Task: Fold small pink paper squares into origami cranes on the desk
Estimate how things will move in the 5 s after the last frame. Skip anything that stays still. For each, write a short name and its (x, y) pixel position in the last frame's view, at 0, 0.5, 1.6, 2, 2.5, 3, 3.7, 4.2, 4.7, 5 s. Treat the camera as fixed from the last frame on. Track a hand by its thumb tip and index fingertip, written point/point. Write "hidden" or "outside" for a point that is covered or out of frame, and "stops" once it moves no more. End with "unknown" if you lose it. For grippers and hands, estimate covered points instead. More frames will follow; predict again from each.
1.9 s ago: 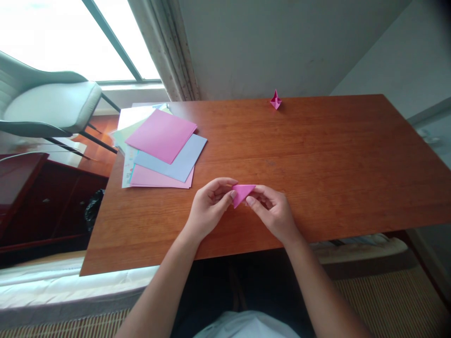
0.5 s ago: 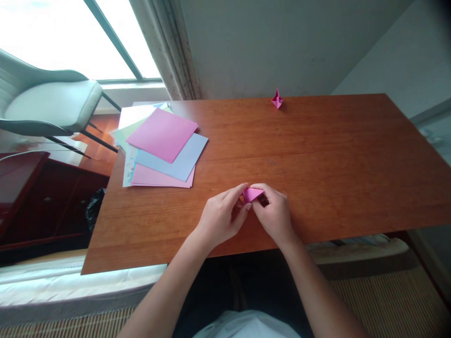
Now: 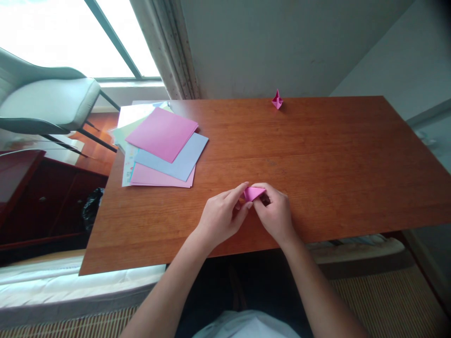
folded pink origami paper: (254, 193) (253, 195) (245, 197) (240, 195) (243, 192) (244, 193) (244, 194) (247, 199) (247, 204) (246, 203)
left hand: (248, 204)/(250, 186) (244, 209)/(250, 188) (239, 204)/(248, 186) (236, 198)/(244, 183) (243, 193)/(248, 191) (240, 191)/(246, 193) (249, 198)/(245, 198) (249, 196)/(246, 201) (248, 199)/(247, 207) (247, 197)/(246, 204)
right hand: (251, 195)/(248, 192) (253, 198)/(248, 193) (248, 197)/(243, 193) (249, 201)/(240, 191) (255, 198)/(243, 188) (255, 199)/(242, 188) (250, 196)/(246, 189) (253, 194)/(248, 190) (250, 196)/(249, 201) (249, 195)/(247, 198)

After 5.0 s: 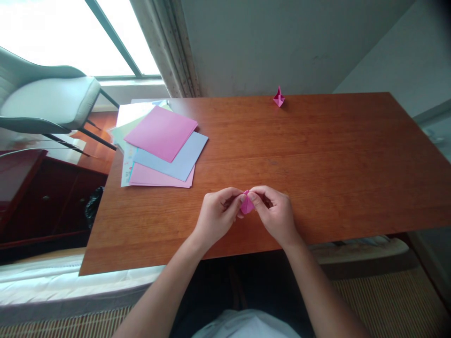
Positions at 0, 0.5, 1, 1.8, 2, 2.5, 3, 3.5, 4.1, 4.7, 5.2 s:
left hand: (247, 197)/(247, 205) (244, 194)/(244, 192) (243, 195)/(244, 194) (241, 204)/(244, 203) (242, 199)/(242, 201) (242, 196)/(241, 199) (240, 203)/(245, 203) (243, 201)/(245, 202) (242, 196)/(242, 200) stops
right hand: (249, 196)/(248, 198) (262, 199)/(254, 189) (255, 203)/(244, 196) (252, 201)/(248, 202) (253, 199)/(248, 200) (252, 195)/(249, 198) (259, 200)/(253, 202) (257, 201)/(254, 203) (254, 195)/(257, 202) (254, 196)/(256, 199) (250, 191)/(257, 198)

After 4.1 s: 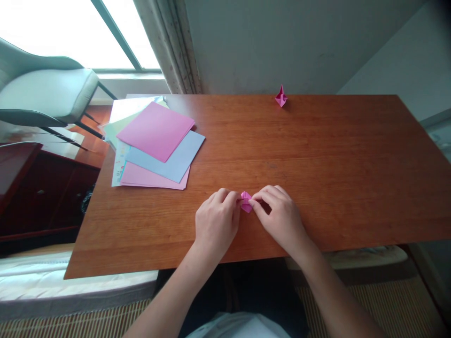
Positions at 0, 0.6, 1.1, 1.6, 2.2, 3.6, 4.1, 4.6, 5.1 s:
left hand: (238, 200)/(238, 204) (238, 199)/(238, 199) (237, 198)/(238, 202) (237, 198)/(237, 205) (239, 200)/(241, 198) (248, 211)/(247, 213) (250, 210)/(248, 215) (250, 208)/(250, 213) (251, 207)/(247, 211)
right hand: (251, 200)/(253, 207) (251, 200)/(252, 204) (247, 195)/(253, 203) (246, 195)/(252, 197) (248, 201)/(252, 203) (250, 214)/(242, 214) (253, 216)/(247, 222) (253, 214)/(249, 220) (250, 215)/(253, 221)

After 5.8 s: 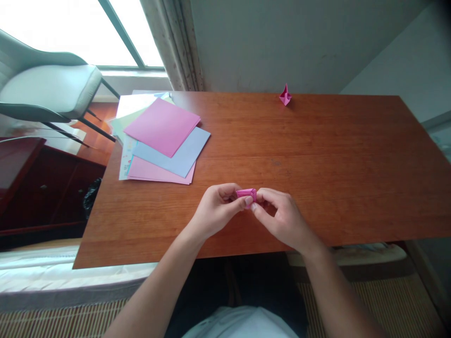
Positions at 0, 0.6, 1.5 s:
left hand: (255, 198)/(247, 206) (248, 194)/(246, 208) (248, 192)/(246, 209)

